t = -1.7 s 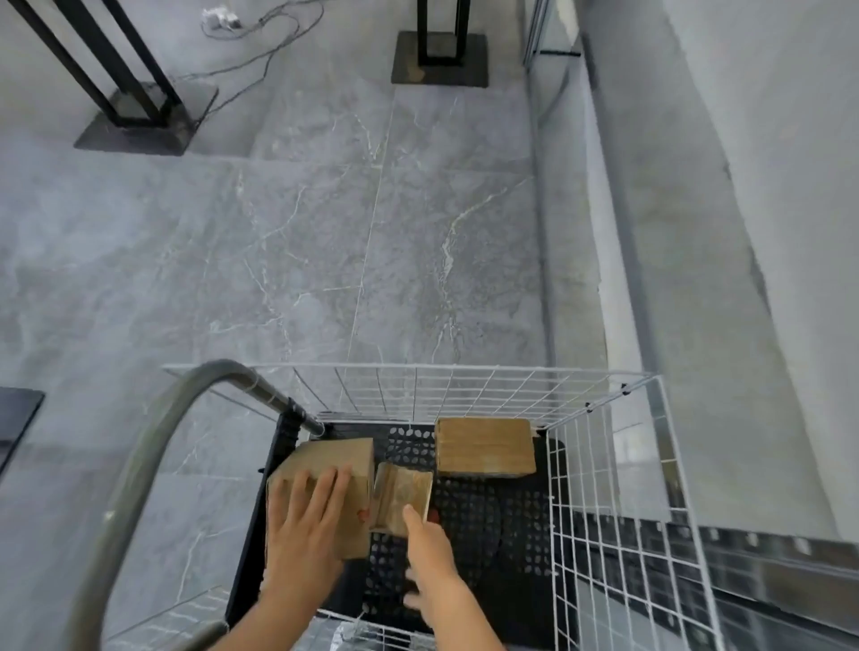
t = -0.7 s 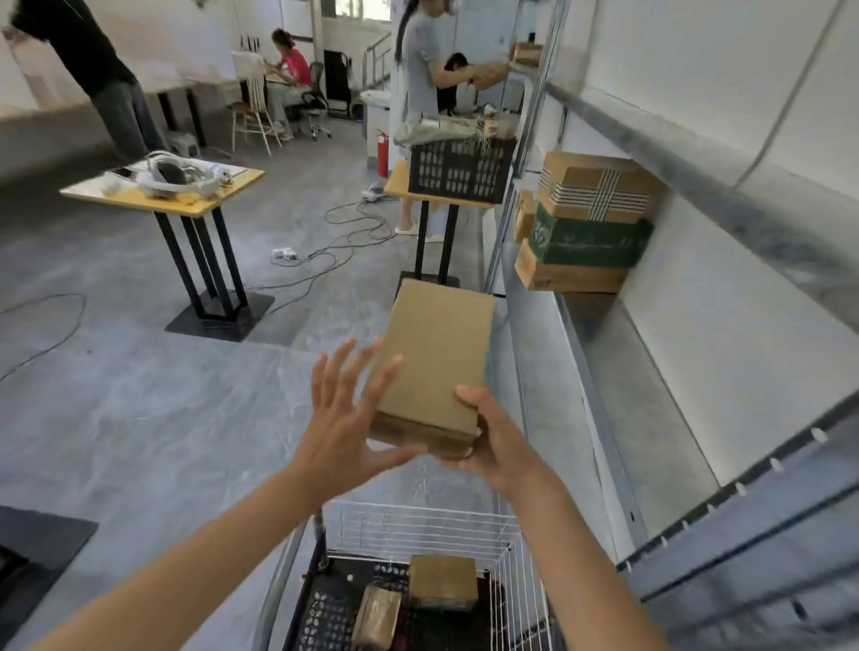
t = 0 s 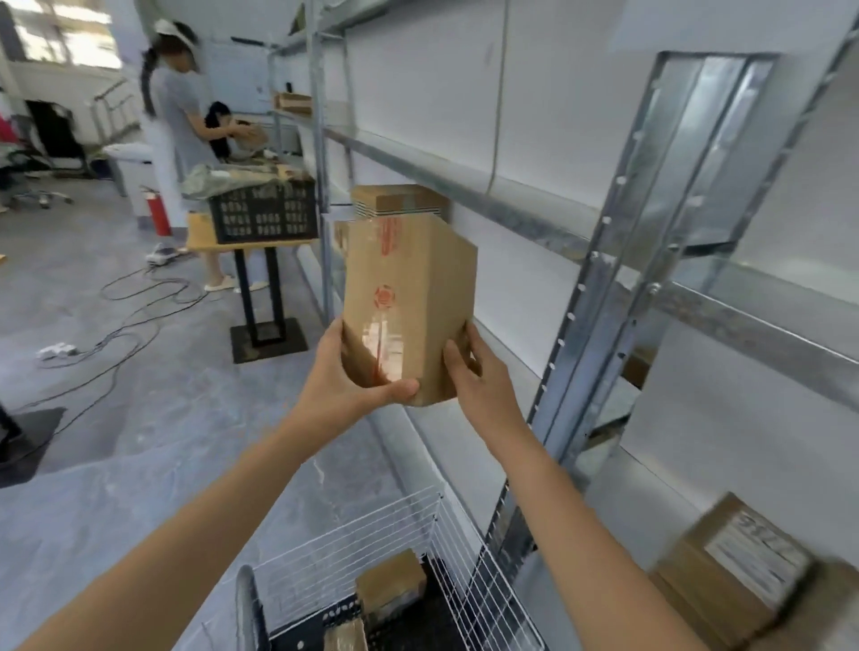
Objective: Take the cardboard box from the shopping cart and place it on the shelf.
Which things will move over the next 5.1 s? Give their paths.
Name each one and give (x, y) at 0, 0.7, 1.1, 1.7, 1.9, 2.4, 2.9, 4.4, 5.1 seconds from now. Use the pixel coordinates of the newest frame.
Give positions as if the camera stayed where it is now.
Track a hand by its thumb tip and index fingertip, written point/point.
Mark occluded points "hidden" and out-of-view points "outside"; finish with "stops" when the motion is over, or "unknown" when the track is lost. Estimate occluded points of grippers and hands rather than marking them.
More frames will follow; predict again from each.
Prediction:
large cardboard box with red-printed tape: (407, 309) outside hidden hidden hidden hidden hidden hidden hidden
left hand: (424, 387)/(373, 318) outside/(704, 507) unknown
right hand: (441, 342)/(461, 315) outside unknown

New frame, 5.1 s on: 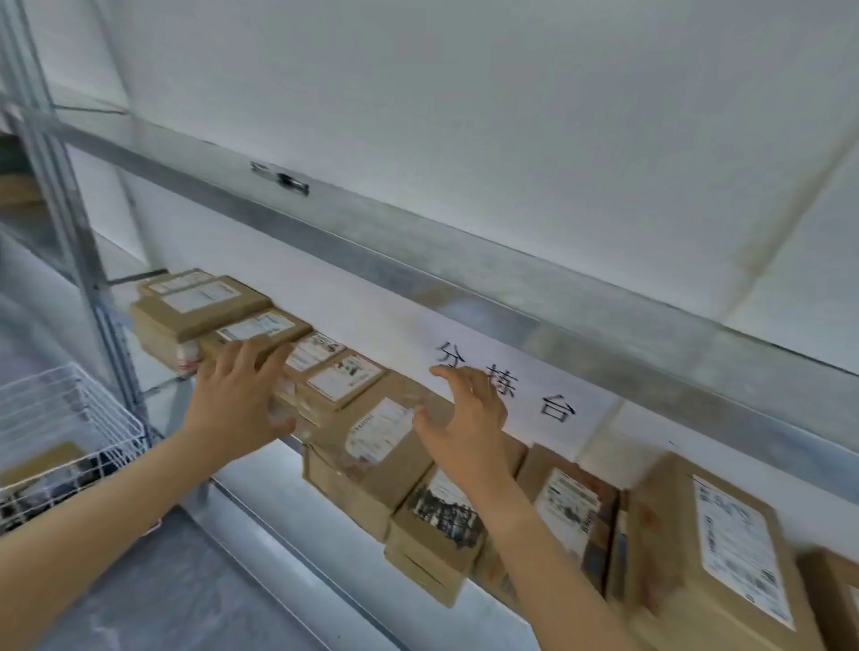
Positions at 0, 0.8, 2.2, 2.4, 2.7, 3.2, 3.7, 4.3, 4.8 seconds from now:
left hand: (289, 435)/(283, 354) (37, 338)/(6, 265) outside outside outside outside outside outside outside
right hand: (420, 409)/(427, 370) (106, 305)/(129, 255) outside outside outside outside/(7, 480) outside outside outside

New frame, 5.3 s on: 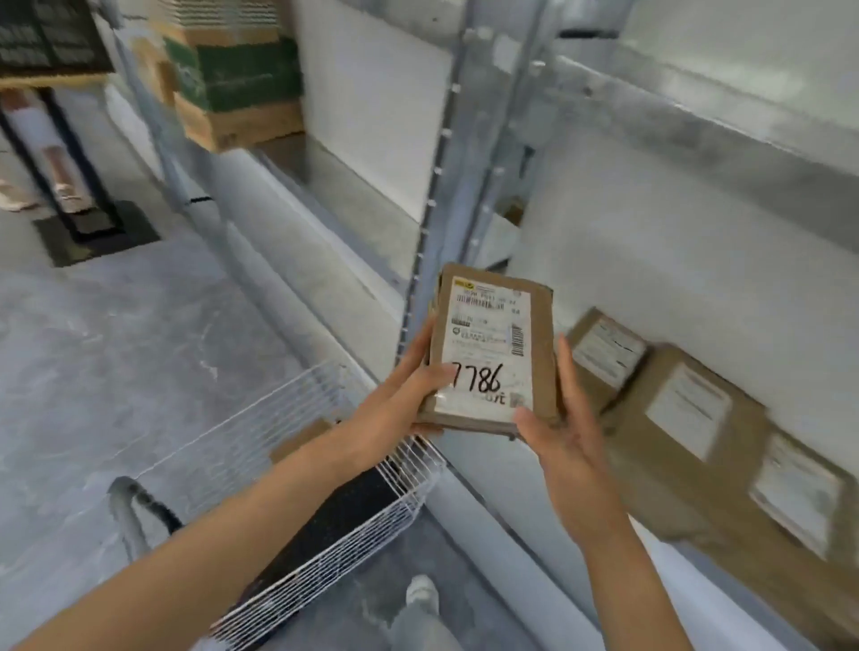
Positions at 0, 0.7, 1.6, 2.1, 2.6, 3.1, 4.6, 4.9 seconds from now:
small cardboard box marked 7786: (490, 352) outside hidden outside outside outside hidden hidden
left hand: (458, 367)/(443, 304) outside unknown
right hand: (512, 414)/(553, 330) outside unknown

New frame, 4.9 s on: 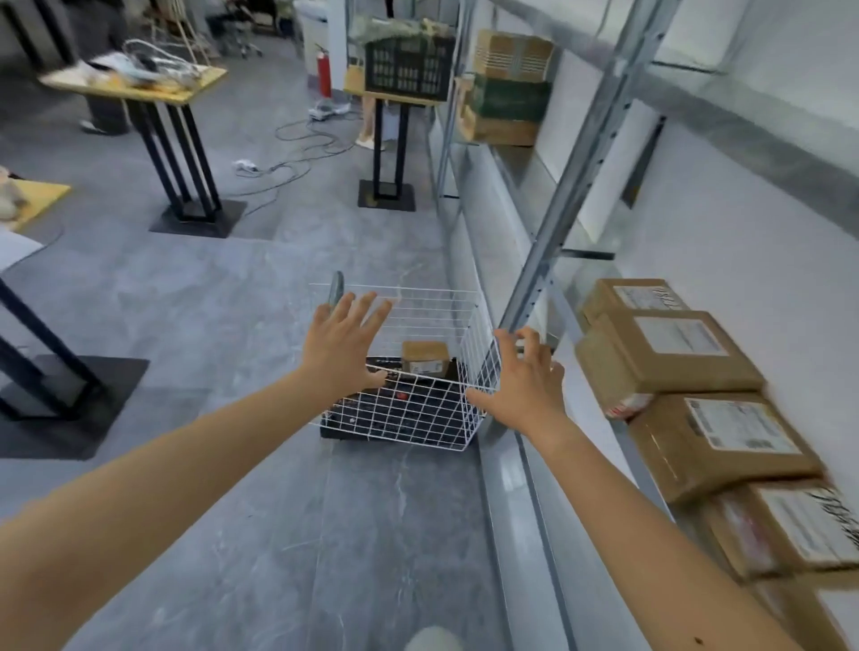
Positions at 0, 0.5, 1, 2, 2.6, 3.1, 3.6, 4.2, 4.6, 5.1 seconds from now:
cardboard box marked A68: (424, 358) (424, 358) (424, 358) (424, 358) (425, 357) (423, 366) (426, 324) (449, 207) (467, 190) (501, 185)
left hand: (392, 371)/(391, 293) (389, 315)/(385, 261) (409, 296)/(400, 262) (401, 367)/(402, 340) (404, 368)/(397, 342) (400, 369)/(389, 346) (427, 322)/(398, 312) (455, 214)/(433, 190) (451, 209)/(452, 174) (468, 184)/(491, 154)
right hand: (465, 389)/(496, 332) (452, 328)/(468, 294) (461, 295)/(468, 282) (428, 359)/(435, 338) (426, 361)/(430, 338) (420, 367)/(437, 350) (431, 312)/(433, 328) (468, 198)/(464, 198) (459, 185)/(487, 173) (487, 203)/(522, 175)

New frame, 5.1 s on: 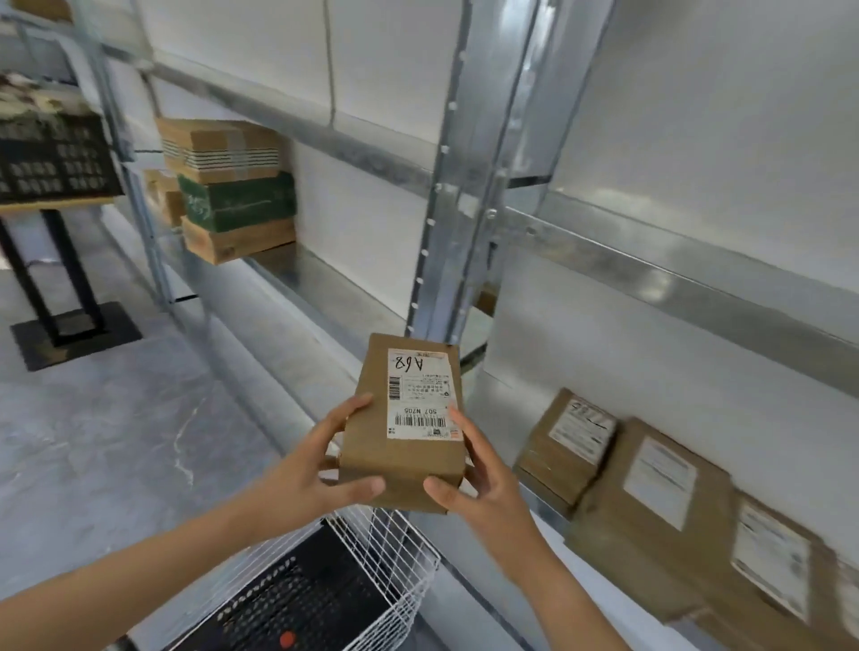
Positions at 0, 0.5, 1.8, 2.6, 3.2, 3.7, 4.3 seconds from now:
cardboard box marked A68: (405, 421) (705, 522) outside hidden outside outside outside
left hand: (385, 488)/(373, 392) (648, 506)/(648, 461) outside unknown
right hand: (420, 482)/(445, 408) (717, 623)/(742, 529) outside outside outside outside outside

